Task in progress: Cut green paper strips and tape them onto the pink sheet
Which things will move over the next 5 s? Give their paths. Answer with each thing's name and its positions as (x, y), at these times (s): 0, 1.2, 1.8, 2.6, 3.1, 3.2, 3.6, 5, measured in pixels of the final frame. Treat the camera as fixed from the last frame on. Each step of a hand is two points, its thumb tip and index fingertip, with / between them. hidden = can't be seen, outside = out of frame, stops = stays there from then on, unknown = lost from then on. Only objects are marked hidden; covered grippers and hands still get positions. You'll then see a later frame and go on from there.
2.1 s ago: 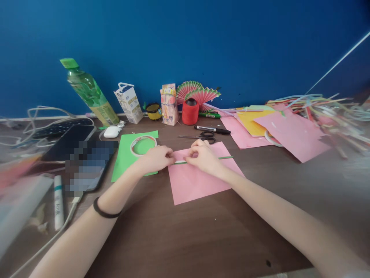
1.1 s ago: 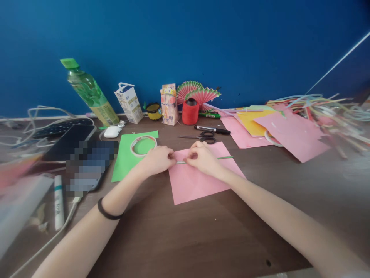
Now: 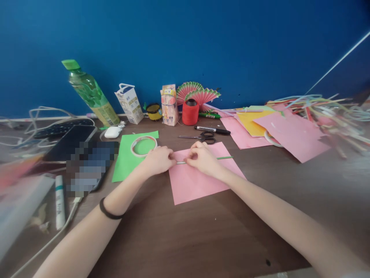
white tape roll: (144, 146) (144, 146) (146, 145) (180, 132) (181, 137) (179, 137) (168, 139) (182, 136)
left hand: (173, 161)/(172, 164) (174, 161)/(169, 162) (156, 143)/(156, 148) (180, 140)/(179, 138) (187, 148)/(187, 138) (186, 149)/(187, 138) (179, 150)/(181, 142) (191, 149)/(193, 134)
right hand: (186, 160)/(190, 163) (185, 160)/(191, 163) (191, 158)/(190, 157) (194, 144)/(188, 133) (188, 146)/(187, 140) (188, 147)/(188, 144) (191, 146)/(190, 142) (195, 142)/(188, 132)

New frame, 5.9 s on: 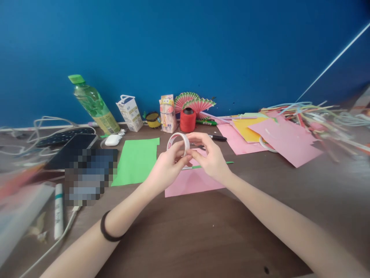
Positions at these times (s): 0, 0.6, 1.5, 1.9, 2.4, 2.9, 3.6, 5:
white tape roll: (179, 145) (181, 149) (175, 149) (172, 149) (171, 151) (174, 152) hidden hidden
left hand: (192, 155)/(192, 144) (186, 153)/(192, 152) (184, 158)/(183, 166) (181, 156)/(182, 160) (181, 158)/(179, 162) (182, 161)/(185, 163) (183, 161)/(184, 168) (183, 165)/(188, 170)
right hand: (190, 150)/(187, 142) (189, 151)/(187, 152) (192, 153)/(188, 158) (192, 152)/(187, 153) (190, 158)/(187, 160) (192, 159)/(189, 165) (192, 159)/(190, 165) (192, 163)/(190, 169)

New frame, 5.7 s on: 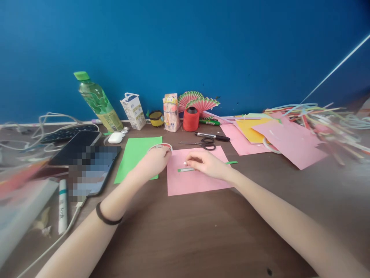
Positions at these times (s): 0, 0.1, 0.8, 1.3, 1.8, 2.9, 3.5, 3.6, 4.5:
green paper strip: (206, 167) (206, 167) (210, 168) (212, 170) (213, 169) (210, 157) (211, 158) (216, 164) (216, 163)
small piece of white tape: (185, 163) (184, 164) (185, 160) (189, 161) (191, 157) (187, 163) stops
left hand: (170, 153)/(171, 159) (168, 154)/(169, 160) (179, 168)/(182, 168) (176, 169)/(182, 169) (181, 165)/(184, 162) (187, 163)/(189, 165) (188, 163)/(188, 166) stops
right hand: (188, 163)/(188, 166) (187, 164)/(187, 168) (190, 170)/(186, 165) (196, 171)/(189, 168) (193, 164)/(192, 161) (189, 164)/(189, 167) stops

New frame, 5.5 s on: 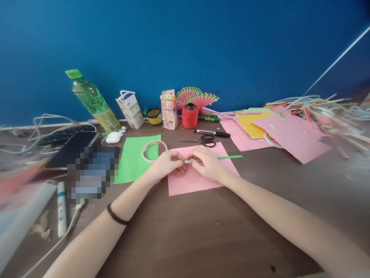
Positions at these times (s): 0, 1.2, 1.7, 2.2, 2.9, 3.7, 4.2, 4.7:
white tape roll: (154, 151) (154, 151) (154, 151) (154, 151) (154, 151) (154, 151) (157, 151) (164, 135)
green paper strip: (215, 158) (215, 161) (215, 160) (215, 162) (215, 161) (214, 166) (197, 170) (197, 169)
left hand: (186, 164)/(186, 165) (190, 166)/(189, 167) (190, 166)/(188, 168) (189, 166)/(188, 167) (190, 166)/(188, 167) (185, 158)/(182, 161) (165, 157)/(162, 157) (168, 140)/(169, 140)
right hand: (193, 161)/(191, 163) (190, 164)/(196, 168) (190, 166)/(195, 169) (191, 164)/(194, 170) (191, 164)/(194, 170) (191, 160)/(193, 165) (185, 170)/(188, 172) (188, 171)/(186, 176)

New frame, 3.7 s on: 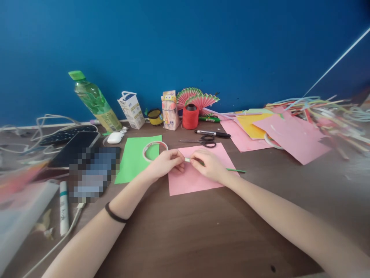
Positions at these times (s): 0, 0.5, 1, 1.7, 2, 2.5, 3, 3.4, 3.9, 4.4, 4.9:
white tape roll: (155, 151) (158, 151) (165, 135) (182, 145) (180, 148) (181, 149) (179, 148) (177, 148) (175, 148) (176, 148) (174, 144)
green paper strip: (214, 166) (197, 170) (197, 169) (192, 167) stops
left hand: (186, 158)/(183, 161) (166, 157)/(163, 157) (169, 141)/(170, 140) (181, 161)/(189, 138) (187, 160)/(193, 156) (187, 162)/(194, 161) (184, 159)/(191, 157) (180, 158)/(185, 162) (180, 158)/(187, 160) (179, 158)/(183, 161) (179, 156)/(183, 155)
right hand: (192, 160)/(194, 165) (185, 170)/(189, 172) (189, 171)/(187, 176) (197, 156)/(196, 146) (191, 158)/(188, 146) (194, 156)/(195, 149) (196, 151)/(196, 153) (193, 153)/(196, 154) (193, 153)/(199, 156) (192, 155)/(198, 150) (192, 155)/(199, 152)

